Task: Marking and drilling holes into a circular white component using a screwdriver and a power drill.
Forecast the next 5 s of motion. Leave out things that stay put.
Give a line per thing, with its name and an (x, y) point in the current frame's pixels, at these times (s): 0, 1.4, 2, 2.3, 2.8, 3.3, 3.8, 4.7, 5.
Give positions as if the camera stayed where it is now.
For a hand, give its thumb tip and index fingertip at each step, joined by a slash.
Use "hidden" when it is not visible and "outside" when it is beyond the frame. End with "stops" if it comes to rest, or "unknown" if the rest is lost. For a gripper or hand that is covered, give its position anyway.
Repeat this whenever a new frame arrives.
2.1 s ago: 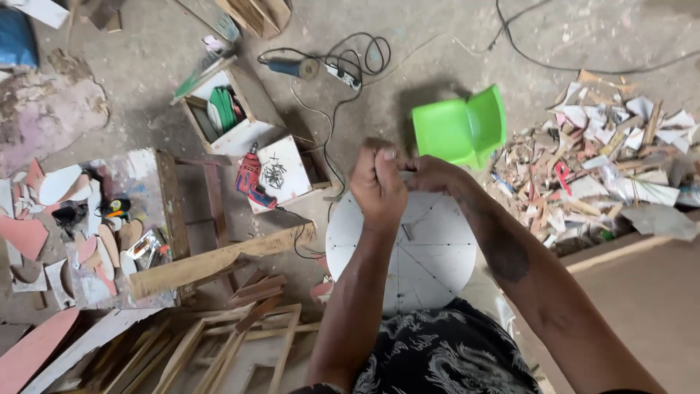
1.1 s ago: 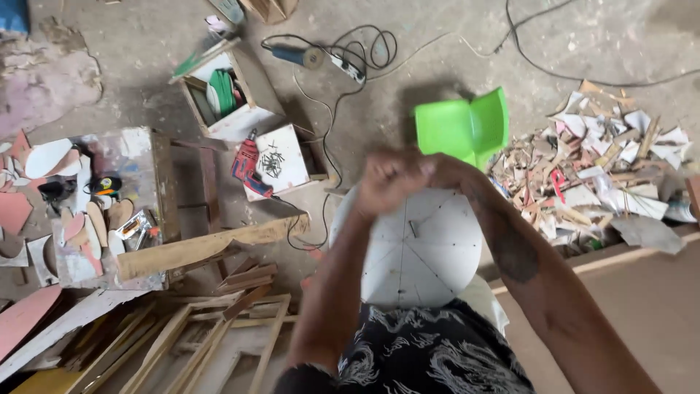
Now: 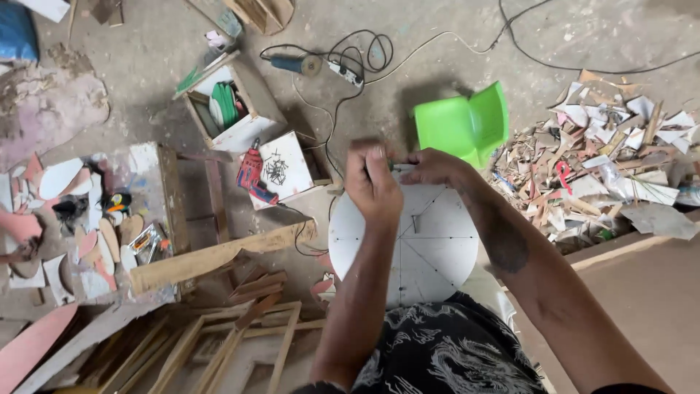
left hand: (375, 142)/(392, 161) (393, 154)/(387, 140) (389, 176)/(368, 157) (390, 176)/(372, 161) (386, 174)/(376, 163) (389, 170)/(379, 161) (388, 169)/(379, 160) (385, 172)/(378, 161) (383, 173)/(375, 161)
right hand: (397, 177)/(403, 165) (396, 177)/(403, 174) (410, 164)/(398, 162) (414, 181)/(409, 183) (433, 205)/(425, 208) (418, 211)/(406, 207) (408, 198)/(399, 191) (390, 189)/(384, 185) (390, 184)/(376, 183)

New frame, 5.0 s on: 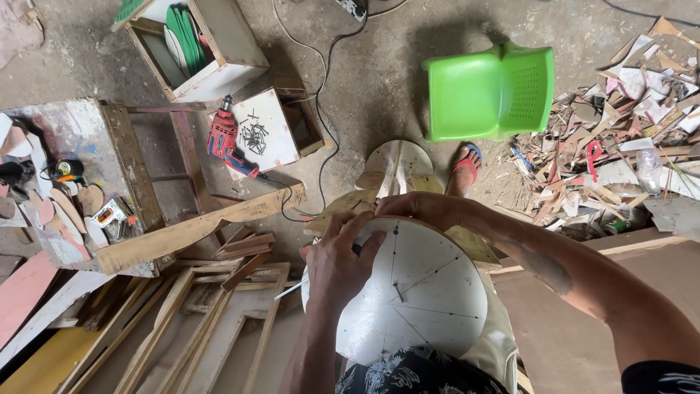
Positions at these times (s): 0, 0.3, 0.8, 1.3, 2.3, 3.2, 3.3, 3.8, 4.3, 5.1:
screwdriver with dark green handle: (302, 285) (297, 287) (295, 286) (298, 284) (291, 286) (307, 275) (308, 274) (314, 273) (304, 288) (305, 280)
left hand: (380, 235)/(371, 212) (372, 236)/(366, 217) (376, 239)/(369, 220) (377, 241)/(372, 221) (375, 243)/(368, 223) (372, 235)/(370, 211) (370, 234)/(370, 211) (377, 222)/(375, 204) (357, 217)/(366, 207) (371, 226)/(371, 210)
right hand: (389, 233)/(371, 229) (395, 224)/(383, 231) (395, 222)/(388, 230) (396, 220)/(388, 229) (402, 221)/(377, 224) (397, 199)/(390, 204) (399, 196)/(387, 199) (392, 205)/(380, 209) (401, 199)/(396, 205) (396, 207)/(387, 209)

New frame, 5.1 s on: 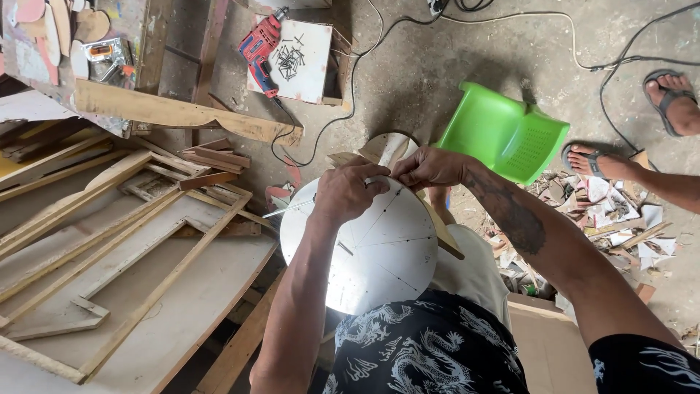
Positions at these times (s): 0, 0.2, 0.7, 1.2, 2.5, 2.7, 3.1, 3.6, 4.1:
right hand: (401, 182)/(392, 181) (401, 183)/(392, 182) (403, 177)/(391, 175) (414, 188)/(390, 179) (403, 185)/(377, 186) (407, 186)/(391, 184) (400, 183)/(390, 181) stops

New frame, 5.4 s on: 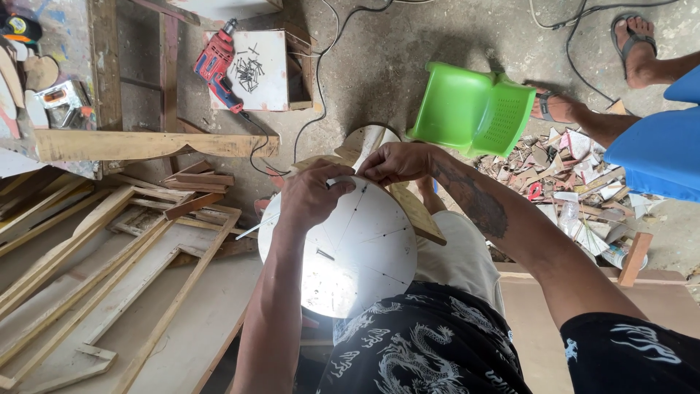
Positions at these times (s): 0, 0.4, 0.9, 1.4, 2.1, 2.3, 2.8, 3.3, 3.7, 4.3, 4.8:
screwdriver with dark green handle: (273, 221) (272, 220) (274, 220) (272, 225) (308, 224) (312, 222) (310, 222) (338, 232) (343, 220) (334, 226) (345, 217)
left hand: (352, 182)/(356, 171) (351, 181)/(354, 170) (352, 181)/(354, 171) (348, 183)/(344, 167) (291, 226)/(283, 229) (294, 223)/(286, 225) (291, 221)/(283, 225) (361, 252)/(357, 243) (318, 259)/(339, 254) (301, 238)/(320, 259) (323, 249)/(338, 260)
right hand: (368, 179)/(358, 177) (369, 186)/(359, 180) (372, 183)/(357, 177) (358, 198)/(355, 180) stops

